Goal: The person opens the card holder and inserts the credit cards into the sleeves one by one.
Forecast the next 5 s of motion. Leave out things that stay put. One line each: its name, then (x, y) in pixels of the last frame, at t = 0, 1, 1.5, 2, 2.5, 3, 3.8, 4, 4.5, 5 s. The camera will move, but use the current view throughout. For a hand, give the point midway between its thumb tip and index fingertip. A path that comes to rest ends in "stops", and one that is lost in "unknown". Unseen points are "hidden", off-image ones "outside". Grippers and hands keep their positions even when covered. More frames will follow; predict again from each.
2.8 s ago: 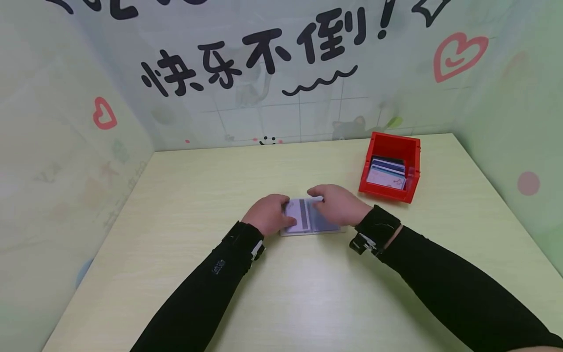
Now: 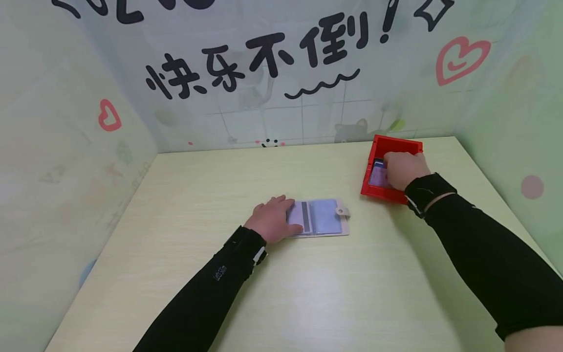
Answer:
pale pink patterned card: (378, 176) (380, 161) (339, 189) (323, 209) (322, 209) (322, 211) (320, 213) (321, 214) (323, 219) (322, 221)
right hand: (380, 175) (376, 152) (337, 181) (320, 199) (319, 199) (318, 202) (317, 205) (317, 205) (319, 210) (317, 213)

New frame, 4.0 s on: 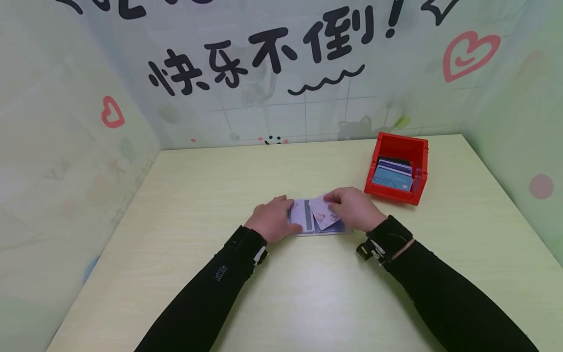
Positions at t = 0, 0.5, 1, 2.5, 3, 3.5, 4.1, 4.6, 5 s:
pale pink patterned card: (324, 212) (325, 217) (325, 219) (307, 214) stops
right hand: (320, 203) (322, 207) (320, 211) (310, 224) (306, 224) (304, 224) (309, 222) (369, 177) (382, 178)

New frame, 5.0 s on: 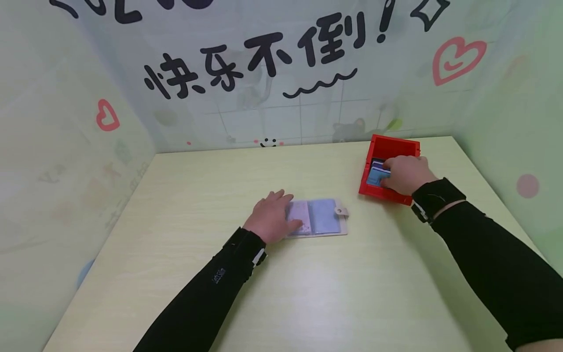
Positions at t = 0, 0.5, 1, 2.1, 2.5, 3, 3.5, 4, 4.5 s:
blue credit card: (376, 178) (374, 177) (374, 176) (378, 170) (372, 162) (335, 182) (321, 188) (304, 200) (305, 209)
right hand: (376, 179) (376, 183) (378, 183) (379, 165) (371, 154) (336, 177) (323, 186) (325, 199) (325, 209)

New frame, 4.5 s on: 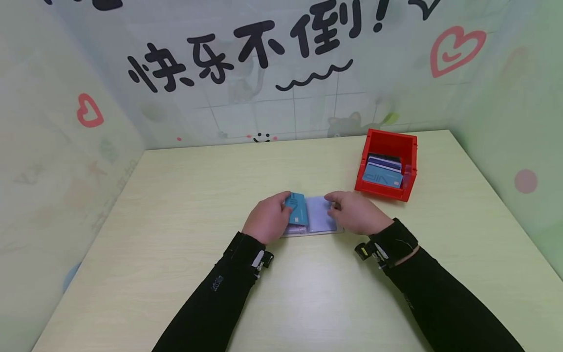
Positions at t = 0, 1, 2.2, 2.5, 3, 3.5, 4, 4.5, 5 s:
blue credit card: (296, 209) (299, 211) (306, 212) (309, 212) (313, 211) (318, 210) stops
left hand: (287, 199) (292, 199) (298, 205) (298, 205) (301, 204) (306, 203) (308, 204) (306, 202) (298, 201)

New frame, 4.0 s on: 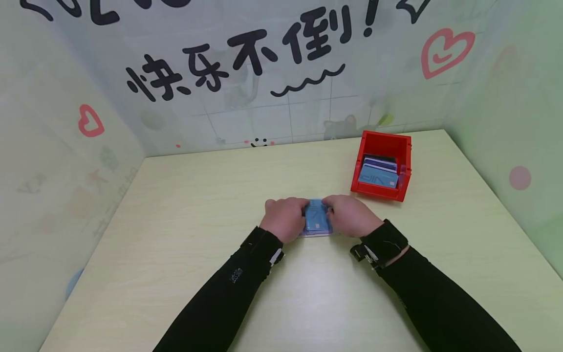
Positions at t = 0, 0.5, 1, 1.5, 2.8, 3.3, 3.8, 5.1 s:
pink card holder with clear sleeves: (315, 233) (315, 233) (315, 233) (315, 233) (315, 233) (315, 233) (290, 220) (301, 222)
blue credit card: (316, 215) (316, 214) (314, 216) (314, 216) (314, 216) (314, 216) (315, 219) (293, 216)
left hand: (303, 208) (301, 206) (294, 205) (285, 209) (284, 213) (282, 215) (284, 215) (279, 212)
right hand: (318, 207) (319, 207) (318, 208) (309, 212) (310, 213) (311, 217) (306, 210) (296, 204)

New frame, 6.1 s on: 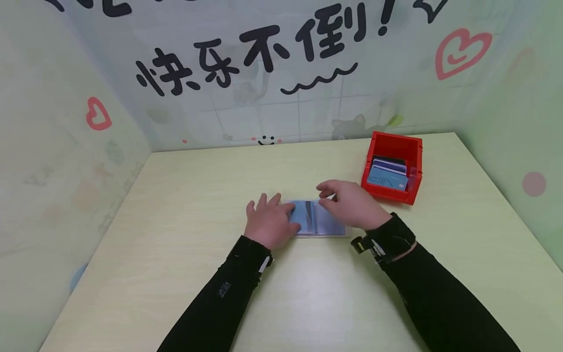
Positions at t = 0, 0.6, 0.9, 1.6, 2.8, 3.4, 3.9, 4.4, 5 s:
blue credit card: (387, 179) (387, 179) (387, 179) (375, 175) (375, 174) (381, 168) (365, 171) (327, 202) (324, 206)
right hand: (314, 195) (376, 173) (378, 177) (380, 179) (380, 174) (384, 168) (365, 163) (326, 194) (323, 200)

